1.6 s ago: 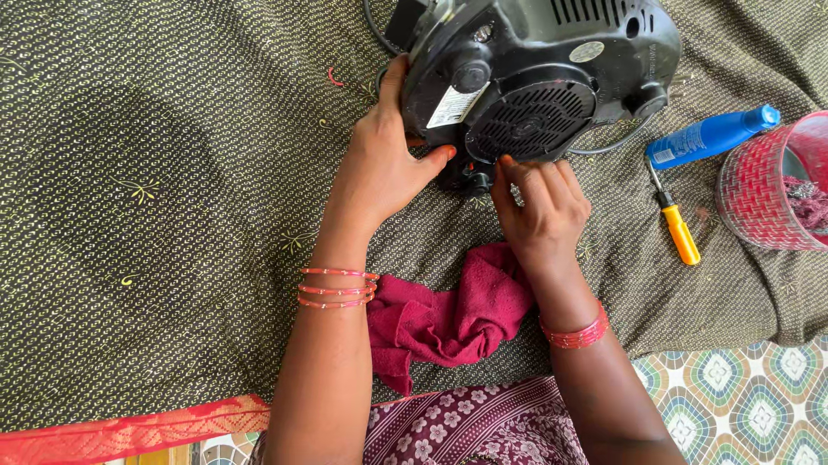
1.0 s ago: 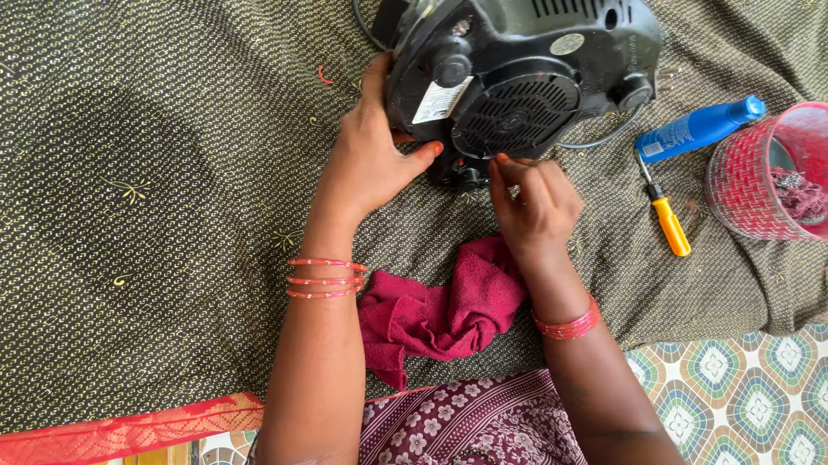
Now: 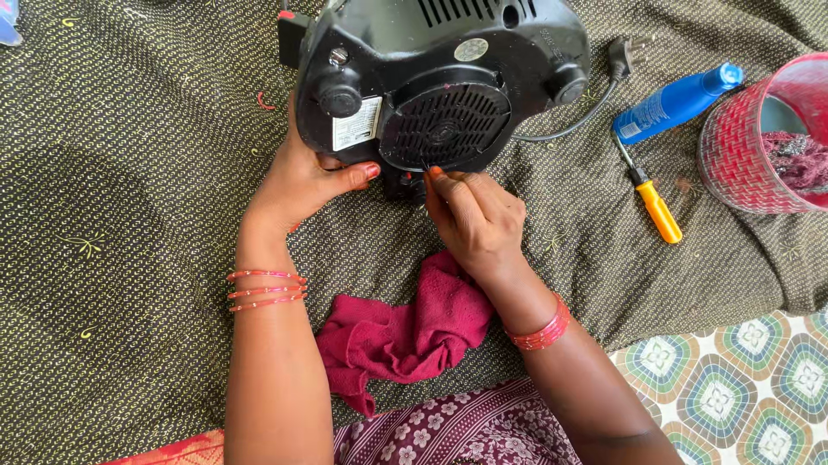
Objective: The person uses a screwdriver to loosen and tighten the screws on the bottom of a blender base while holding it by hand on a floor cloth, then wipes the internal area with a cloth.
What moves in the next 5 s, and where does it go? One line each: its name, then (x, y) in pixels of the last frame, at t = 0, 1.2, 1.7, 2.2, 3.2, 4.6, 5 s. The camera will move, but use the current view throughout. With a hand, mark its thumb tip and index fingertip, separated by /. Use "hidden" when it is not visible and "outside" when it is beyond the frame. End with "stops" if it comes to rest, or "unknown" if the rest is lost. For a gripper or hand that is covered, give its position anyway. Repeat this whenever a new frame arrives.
right hand: (430, 173)/(439, 178) (447, 169)/(456, 166) (443, 172)/(455, 176) (446, 170)/(459, 175) (446, 171)/(456, 178) (450, 163)/(460, 163) (452, 165)/(461, 164)

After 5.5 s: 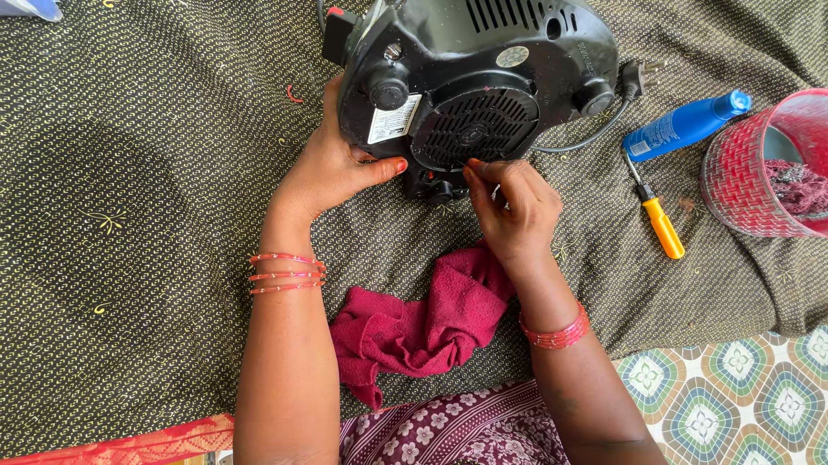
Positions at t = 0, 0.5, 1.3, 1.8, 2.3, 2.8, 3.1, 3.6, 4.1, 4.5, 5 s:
right hand: (469, 169)/(479, 169) (487, 168)/(493, 166) (490, 169)/(505, 182) (492, 177)/(507, 186) (485, 174)/(500, 185) (465, 176)/(476, 177) (465, 174)/(475, 176) (462, 175)/(474, 177) (467, 169)/(477, 173) (451, 181)/(463, 184) (450, 182)/(462, 185)

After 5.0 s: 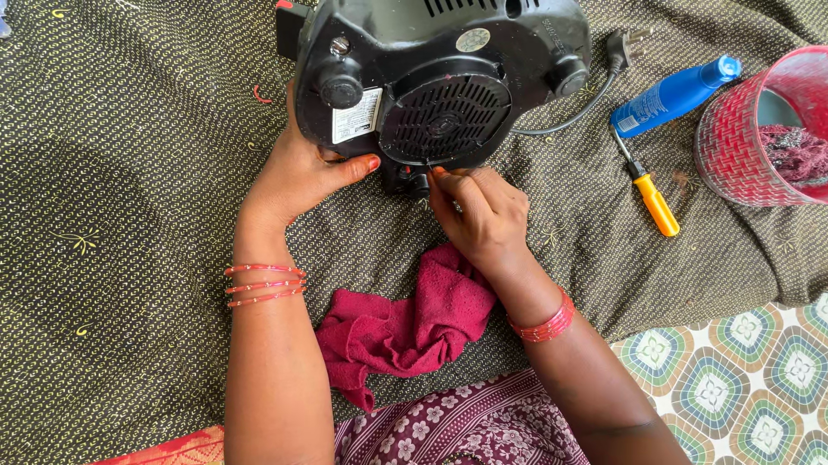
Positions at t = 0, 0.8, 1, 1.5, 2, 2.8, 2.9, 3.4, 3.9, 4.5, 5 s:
small metal pin: (428, 164) (431, 160) (429, 161) (451, 161) (437, 162) (441, 157) (439, 157) (441, 159) (441, 163) (413, 158) (406, 151)
right hand: (433, 175)/(445, 178) (435, 171)/(445, 176) (431, 170)/(440, 175) (464, 163)/(470, 153) (442, 166)/(450, 162) (456, 159)/(461, 161) (456, 159)/(460, 160) (455, 163)/(460, 163) (453, 166)/(461, 169) (426, 171)/(433, 169) (417, 160)/(425, 159)

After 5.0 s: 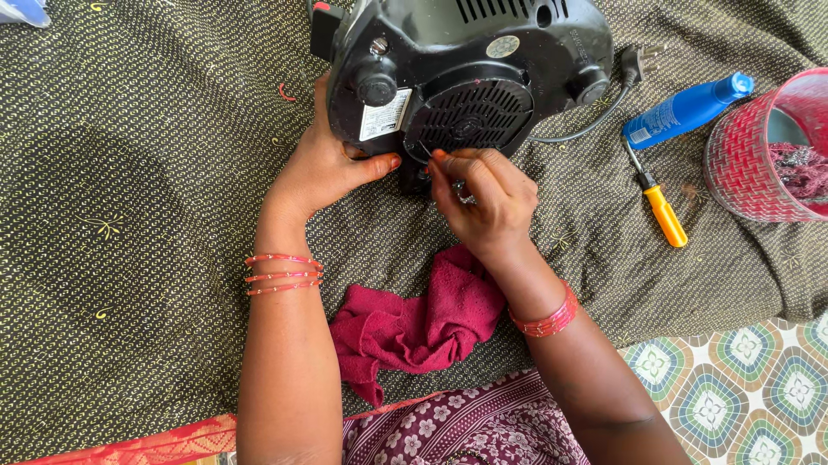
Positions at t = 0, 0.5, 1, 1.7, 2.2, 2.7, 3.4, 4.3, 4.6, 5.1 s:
black blender base: (466, 83) (462, 81) (458, 70) (429, 52) (441, 49) (403, 71) (444, 58) (460, 70) (389, 81) (380, 70)
maroon cloth: (419, 325) (419, 325) (406, 329) (415, 216) (406, 218) (438, 231) (421, 268) stops
small metal pin: (426, 150) (505, 177) (577, 202) stops
left hand: (394, 161)/(346, 66) (391, 157)/(337, 61) (320, 76)/(314, 37) (361, 103)/(314, 18) (354, 111)/(308, 24) (328, 118)/(265, 50) (301, 88)/(377, 67) outside (329, 61)/(268, 22) (290, 100)/(240, 60)
right hand: (435, 159)/(444, 158) (531, 180)/(534, 160) (489, 274)/(482, 253) (488, 108)/(505, 65) (399, 197)/(382, 169) (540, 231)/(532, 187) (600, 25)/(540, 4) (721, 105)/(684, 94) (624, 211)/(619, 199) (611, 220)/(619, 204)

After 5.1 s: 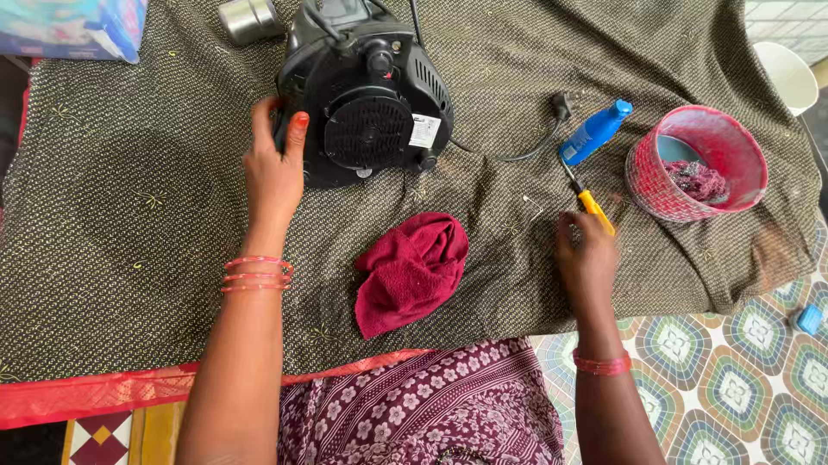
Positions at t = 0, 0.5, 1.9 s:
yellow-handled screwdriver: (586, 199) (590, 214) (565, 202)
left hand: (302, 114)/(274, 94) (396, 84)/(366, 22) (303, 102)/(259, 84)
right hand: (562, 227)/(567, 214) (600, 237)/(614, 234) (560, 219)/(578, 202)

